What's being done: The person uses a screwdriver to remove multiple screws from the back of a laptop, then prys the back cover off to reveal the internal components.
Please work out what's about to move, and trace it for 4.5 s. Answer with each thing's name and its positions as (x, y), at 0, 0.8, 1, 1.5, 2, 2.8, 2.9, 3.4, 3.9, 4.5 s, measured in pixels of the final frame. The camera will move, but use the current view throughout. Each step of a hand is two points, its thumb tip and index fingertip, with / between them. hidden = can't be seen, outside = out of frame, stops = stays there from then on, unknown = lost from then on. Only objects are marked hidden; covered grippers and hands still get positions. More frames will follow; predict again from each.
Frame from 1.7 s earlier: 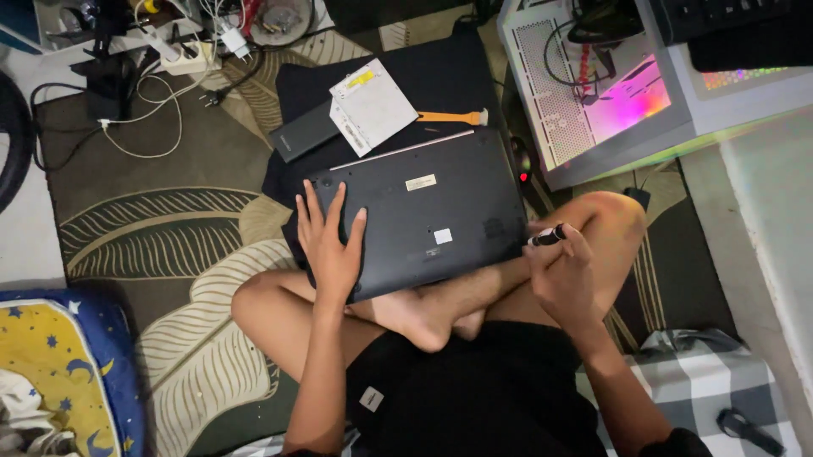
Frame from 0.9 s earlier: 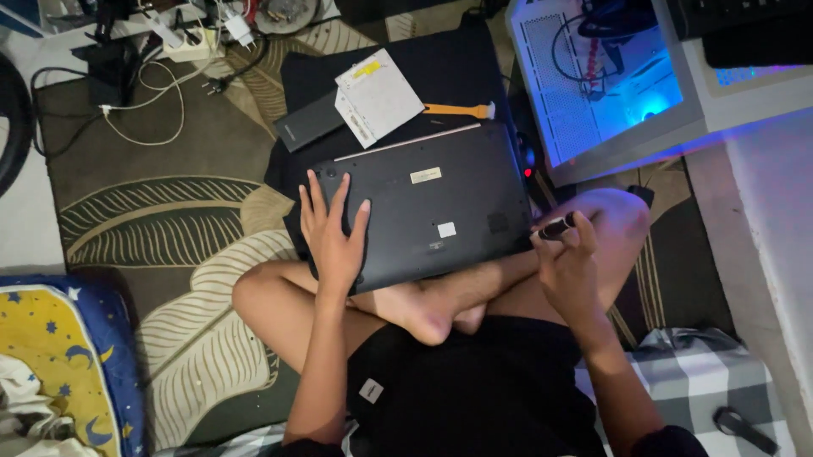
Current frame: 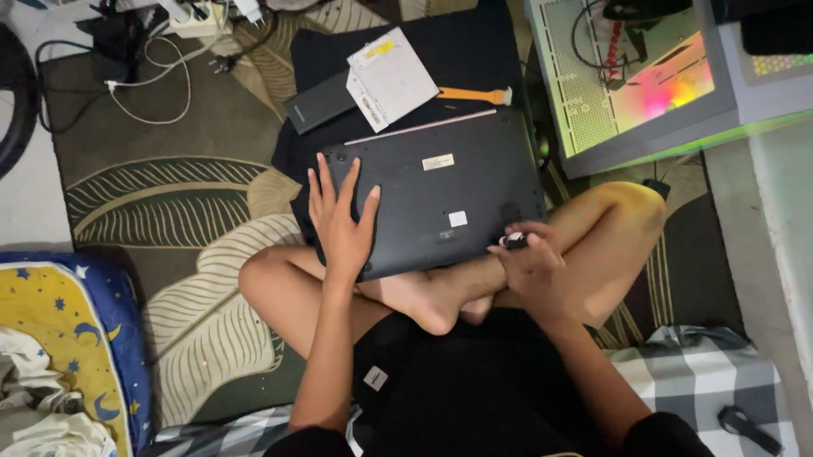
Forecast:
black and white screwdriver: (514, 240) (516, 238) (513, 239) (474, 199) (453, 203) (460, 215) (448, 230) (426, 250) (438, 239) (429, 259)
right hand: (491, 248)/(534, 227) (502, 248)/(535, 231) (495, 246)/(527, 231) (465, 211)/(497, 179) (442, 215)/(457, 188) (447, 230)/(479, 200) (437, 245)/(464, 213) (421, 263)/(426, 230) (429, 255)/(447, 225) (424, 265)/(420, 261)

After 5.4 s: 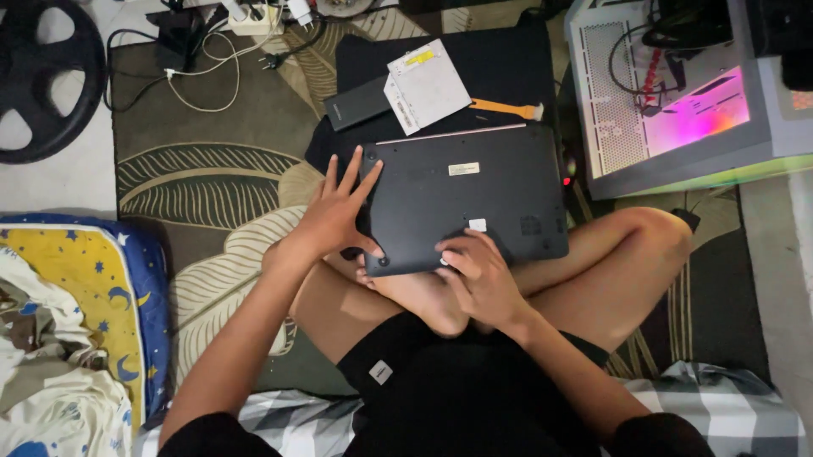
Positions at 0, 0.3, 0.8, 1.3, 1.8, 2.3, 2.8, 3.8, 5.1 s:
black and white screwdriver: (447, 259) (450, 258) (428, 221) (360, 200) (353, 210) (380, 224) (368, 265) (530, 202) (621, 204)
left hand: (375, 255)/(377, 166) (375, 256)/(381, 164) (362, 255)/(375, 160) (367, 251)/(368, 158) (364, 254)/(370, 158) (363, 254)/(368, 156) (362, 253)/(369, 156) (381, 209)/(363, 180) (366, 198)/(357, 169)
right hand: (438, 268)/(438, 251) (435, 265)/(443, 258) (406, 235)/(417, 227) (355, 213)/(354, 175) (350, 219)/(340, 193) (375, 240)/(384, 210) (355, 280)/(363, 252) (505, 190)/(507, 182) (601, 179)/(600, 167)

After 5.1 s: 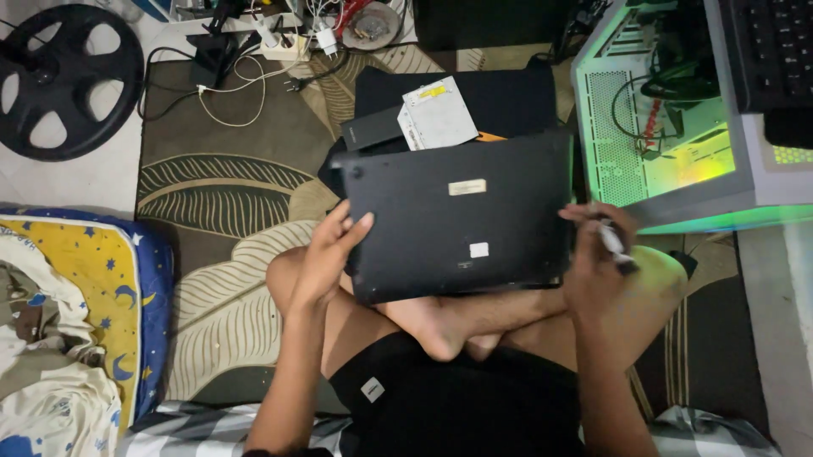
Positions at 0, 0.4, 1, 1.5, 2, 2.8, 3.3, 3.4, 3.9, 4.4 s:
black and white screwdriver: (614, 244) (567, 251) (522, 261) (517, 262) (514, 270) (484, 256) (482, 258) (481, 261) (492, 260) (516, 255)
black laptop back cover: (457, 218) (252, 147) (307, 132) (339, 155) (344, 164) stops
flat black laptop battery: hidden (421, 255) (421, 255) (421, 255) (421, 255) (421, 255) (421, 255) (421, 255) (425, 257) (408, 239)
left hand: (371, 218)/(365, 190) (225, 233)/(151, 226) (311, 211)/(312, 211) (346, 229)/(334, 202) (360, 231)/(351, 226) (429, 232)/(433, 218) (429, 232)/(434, 219) (429, 231)/(433, 219) (431, 231)/(428, 228) (370, 211)/(374, 205)
right hand: (596, 219)/(595, 208) (553, 231)/(552, 221) (509, 246)/(509, 233) (507, 246)/(507, 235) (502, 244)/(496, 237) (471, 238)/(477, 234) (474, 239)/(476, 235) (476, 252)/(476, 240) (471, 238)/(475, 228) (503, 229)/(504, 229)

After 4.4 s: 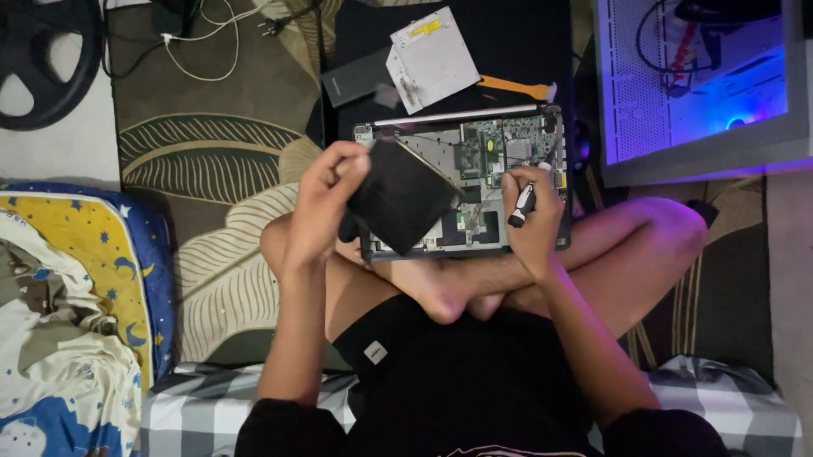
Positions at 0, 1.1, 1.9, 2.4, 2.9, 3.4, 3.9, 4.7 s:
black and white screwdriver: (523, 203) (504, 207) (501, 208) (503, 204) (543, 202) (596, 193) (635, 209) (631, 197)
flat black laptop battery: (399, 196) (390, 95) (434, 58) stops
left hand: (357, 165)/(362, 158) (398, 117)/(378, 89) (413, 54)/(418, 20) (420, 54)/(411, 11) (449, 212)/(454, 195) (483, 224)/(472, 215) (481, 215)/(474, 215) (476, 214)/(466, 214)
right hand: (509, 175)/(509, 175) (484, 183)/(487, 181) (483, 191)/(489, 185) (496, 192)/(495, 174) (525, 194)/(515, 169) (571, 187)/(582, 204) (606, 207)/(629, 176) (597, 204)/(667, 188)

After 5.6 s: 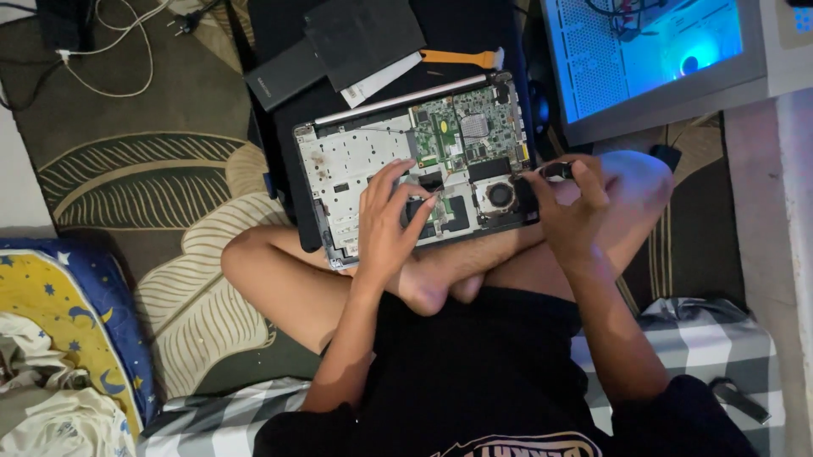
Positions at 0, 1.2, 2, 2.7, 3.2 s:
black and white screwdriver: (555, 171) (563, 172) (560, 171) (560, 165) (600, 149)
left hand: (435, 197)/(429, 198) (435, 199)/(428, 198) (433, 196)/(429, 194) (439, 205)/(425, 184) (427, 181)/(429, 168)
right hand: (533, 172)/(581, 162) (545, 182)/(586, 167) (530, 181)/(587, 161) (544, 171)/(598, 149) (564, 167)/(657, 136)

